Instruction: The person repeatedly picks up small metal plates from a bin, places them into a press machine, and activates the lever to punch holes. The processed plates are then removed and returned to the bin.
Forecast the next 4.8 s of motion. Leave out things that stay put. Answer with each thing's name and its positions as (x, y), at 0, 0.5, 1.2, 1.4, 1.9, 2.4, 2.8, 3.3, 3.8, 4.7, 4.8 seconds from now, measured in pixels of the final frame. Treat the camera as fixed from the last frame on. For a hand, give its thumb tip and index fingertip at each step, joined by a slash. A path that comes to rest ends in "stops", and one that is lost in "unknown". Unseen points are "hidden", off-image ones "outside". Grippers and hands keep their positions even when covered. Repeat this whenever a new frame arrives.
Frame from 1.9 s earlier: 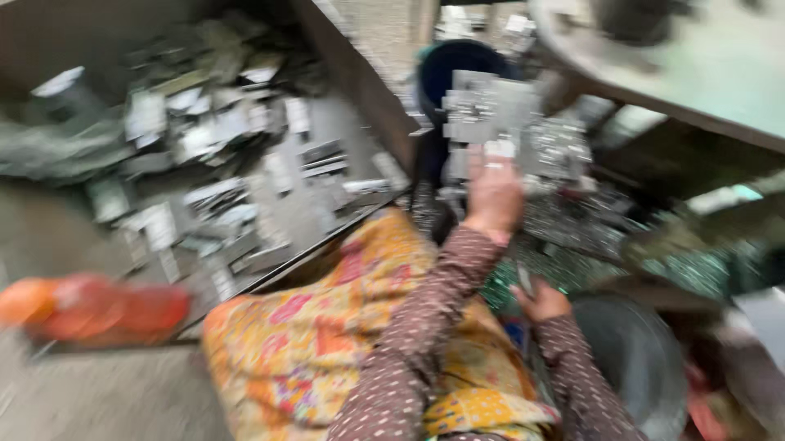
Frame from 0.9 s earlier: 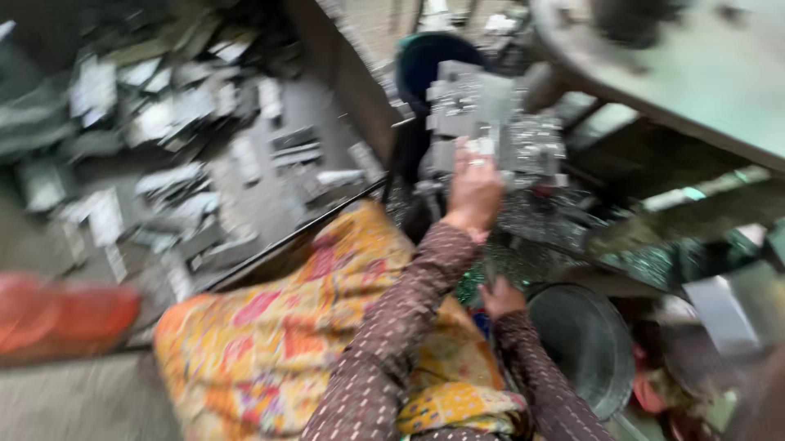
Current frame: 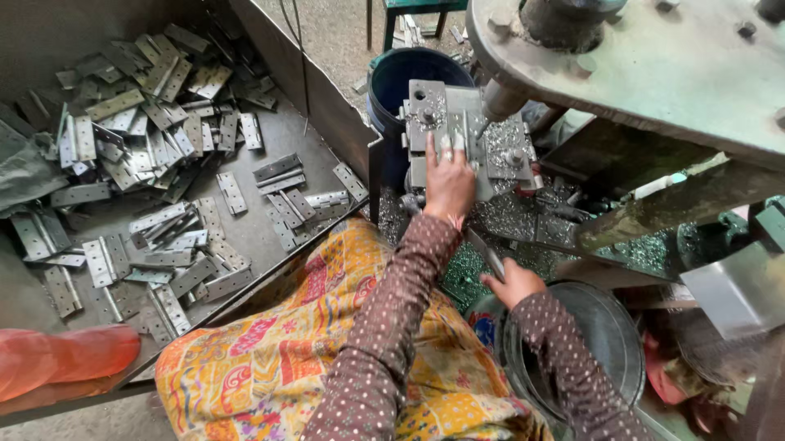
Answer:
metal press lever handle: (492, 261) (491, 271) (501, 251) (504, 260) (509, 256) (499, 260) (493, 265) (497, 264) (497, 263) (487, 276) (492, 276)
perforated steel hinge: (464, 132) (467, 128) (465, 115) (465, 115) (465, 115) (465, 115) (465, 115) (466, 108) (464, 95) hidden hidden
perforated steel hinge: (292, 207) (292, 207) (292, 207) (287, 217) (299, 209) (474, 172) (467, 158) (469, 152) (468, 140) (470, 116) (461, 120)
left hand: (466, 174)/(457, 177) (463, 170)/(459, 169) (340, 212)/(330, 190) (299, 211)/(290, 191) (314, 190)/(312, 176) (478, 203)/(474, 176) (475, 180)/(460, 159) (471, 185)/(463, 180) (470, 176)/(460, 176) (466, 155)/(459, 153) (466, 160)/(462, 152)
right hand: (484, 281)/(506, 277) (483, 287)/(503, 287) (493, 272)/(512, 268) (491, 275)/(510, 271) (497, 273)/(518, 265) (487, 274)/(510, 271) (483, 280)/(504, 277) (487, 284)/(509, 278) (491, 282)/(513, 276) (476, 293)/(494, 285) (481, 288)/(501, 284)

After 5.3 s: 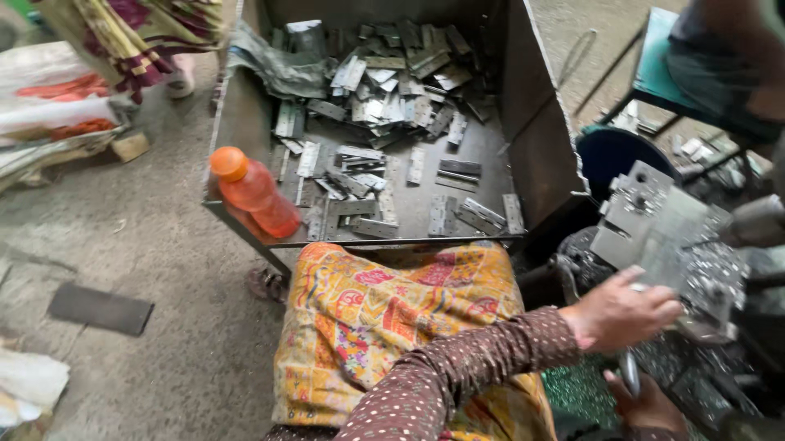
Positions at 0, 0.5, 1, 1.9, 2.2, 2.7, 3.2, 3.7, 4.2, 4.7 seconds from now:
metal press lever handle: (629, 371) (627, 359) (611, 364) (579, 373) (603, 363) (602, 372) (598, 371) (593, 372) (616, 367) (604, 363)
perforated steel hinge: hidden hidden hidden (664, 246) (665, 244) (672, 238) (677, 227) (683, 214) stops
perforated steel hinge: (442, 216) (442, 216) (442, 216) (442, 216) (442, 216) (442, 216) (442, 216) (442, 216) (441, 200) (443, 216)
left hand: (676, 325)/(673, 308) (650, 263)/(649, 240) (664, 293)/(646, 266) (661, 272)/(659, 238) (644, 270)/(644, 250) (641, 271)/(636, 265) (639, 265)/(631, 262) (638, 265)/(636, 253) (451, 193)/(453, 180) (457, 220)/(463, 218)
right hand: (616, 366)/(639, 375) (564, 335)/(582, 337) (522, 326)/(537, 321) (568, 376)/(586, 383) (583, 373)/(606, 384) (583, 377)/(605, 389) (579, 374)/(600, 386) (569, 379)/(582, 388) (594, 375)/(619, 391) (584, 373)/(608, 387)

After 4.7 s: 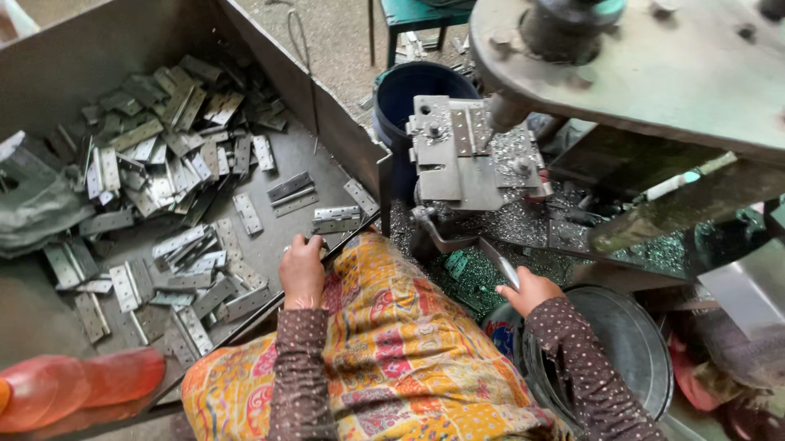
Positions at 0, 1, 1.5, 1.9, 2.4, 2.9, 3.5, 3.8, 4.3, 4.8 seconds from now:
metal press lever handle: (507, 269) (502, 285) (499, 278) (506, 268) (503, 280) (502, 278) (508, 275) (499, 285) (509, 271) (506, 272)
perforated steel hinge: (471, 131) (471, 131) (471, 111) (473, 117) (473, 115) (471, 105) hidden hidden hidden hidden
perforated steel hinge: (307, 247) (474, 165) (472, 159) (475, 165) (475, 163) (475, 151) (472, 136) (471, 123) (482, 191) (480, 179)
left hand: (316, 247)/(321, 241) (473, 189)/(466, 175) (473, 193)/(469, 180) (475, 195)/(469, 184) (479, 194)/(471, 183) (472, 185)/(467, 178) (476, 175)/(465, 178) (473, 159)/(465, 151) (486, 229)/(479, 213) (500, 185)/(492, 182)

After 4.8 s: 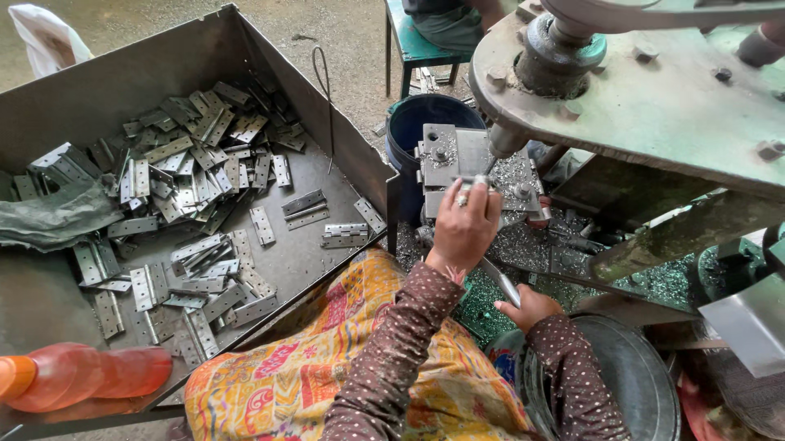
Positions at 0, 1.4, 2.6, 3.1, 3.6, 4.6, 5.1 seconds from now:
perforated steel hinge: (478, 194) (475, 177) (475, 171) (472, 160) (470, 145) (481, 144) (481, 144)
perforated steel hinge: hidden hidden hidden hidden hidden (235, 294) (290, 265)
left hand: (497, 199)/(489, 196) (474, 209)/(469, 193) (475, 200)/(469, 184) (475, 188)/(467, 183) (474, 182)/(466, 186) (264, 287)/(274, 277) (302, 265)/(297, 255)

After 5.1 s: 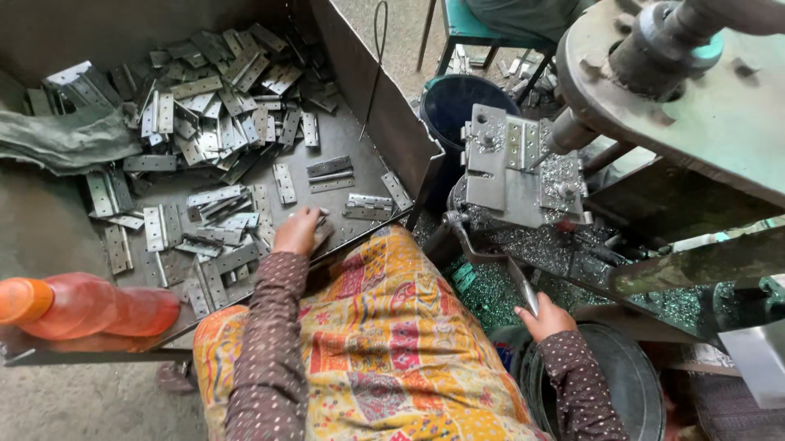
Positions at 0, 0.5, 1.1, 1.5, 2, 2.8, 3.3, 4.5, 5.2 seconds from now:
perforated steel hinge: (319, 230) (328, 219) (322, 211) (328, 217) (326, 218) (301, 228) (308, 244) (476, 228) (534, 196)
left hand: (319, 230)/(315, 219) (319, 225)/(320, 215) (320, 221)/(317, 211) (314, 218)/(310, 209) (323, 223)/(318, 215) (304, 249)/(303, 242) (305, 271)/(288, 253) (462, 237)/(457, 220) (528, 225)/(527, 206)

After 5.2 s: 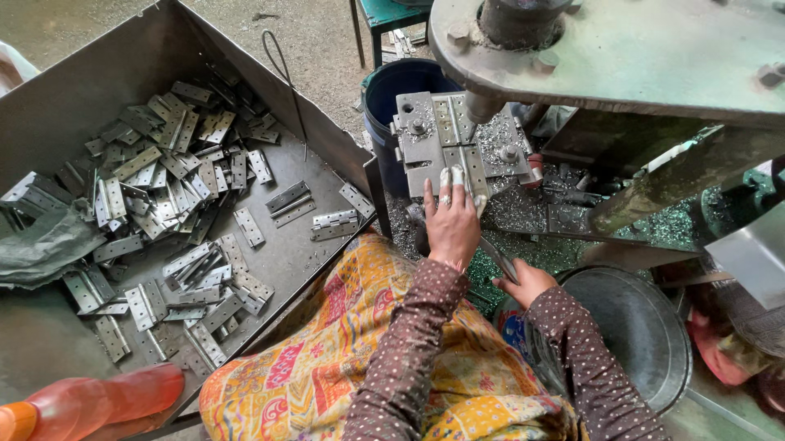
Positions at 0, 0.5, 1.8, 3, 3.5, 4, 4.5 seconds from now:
perforated steel hinge: (465, 172) (461, 159) (458, 150) (455, 134) (452, 127) (453, 131) (475, 195)
left hand: (467, 201)/(463, 183) (464, 188)/(459, 167) (464, 183)/(456, 168) (456, 167)/(452, 164) (462, 158)/(455, 160) (461, 162)/(451, 156) (465, 216)/(464, 198)
right hand: (494, 280)/(512, 275) (494, 279)/(513, 274) (490, 283)/(505, 282) (492, 282)/(510, 279) (489, 282)/(506, 282) (518, 247)/(526, 243) (526, 244)/(533, 239)

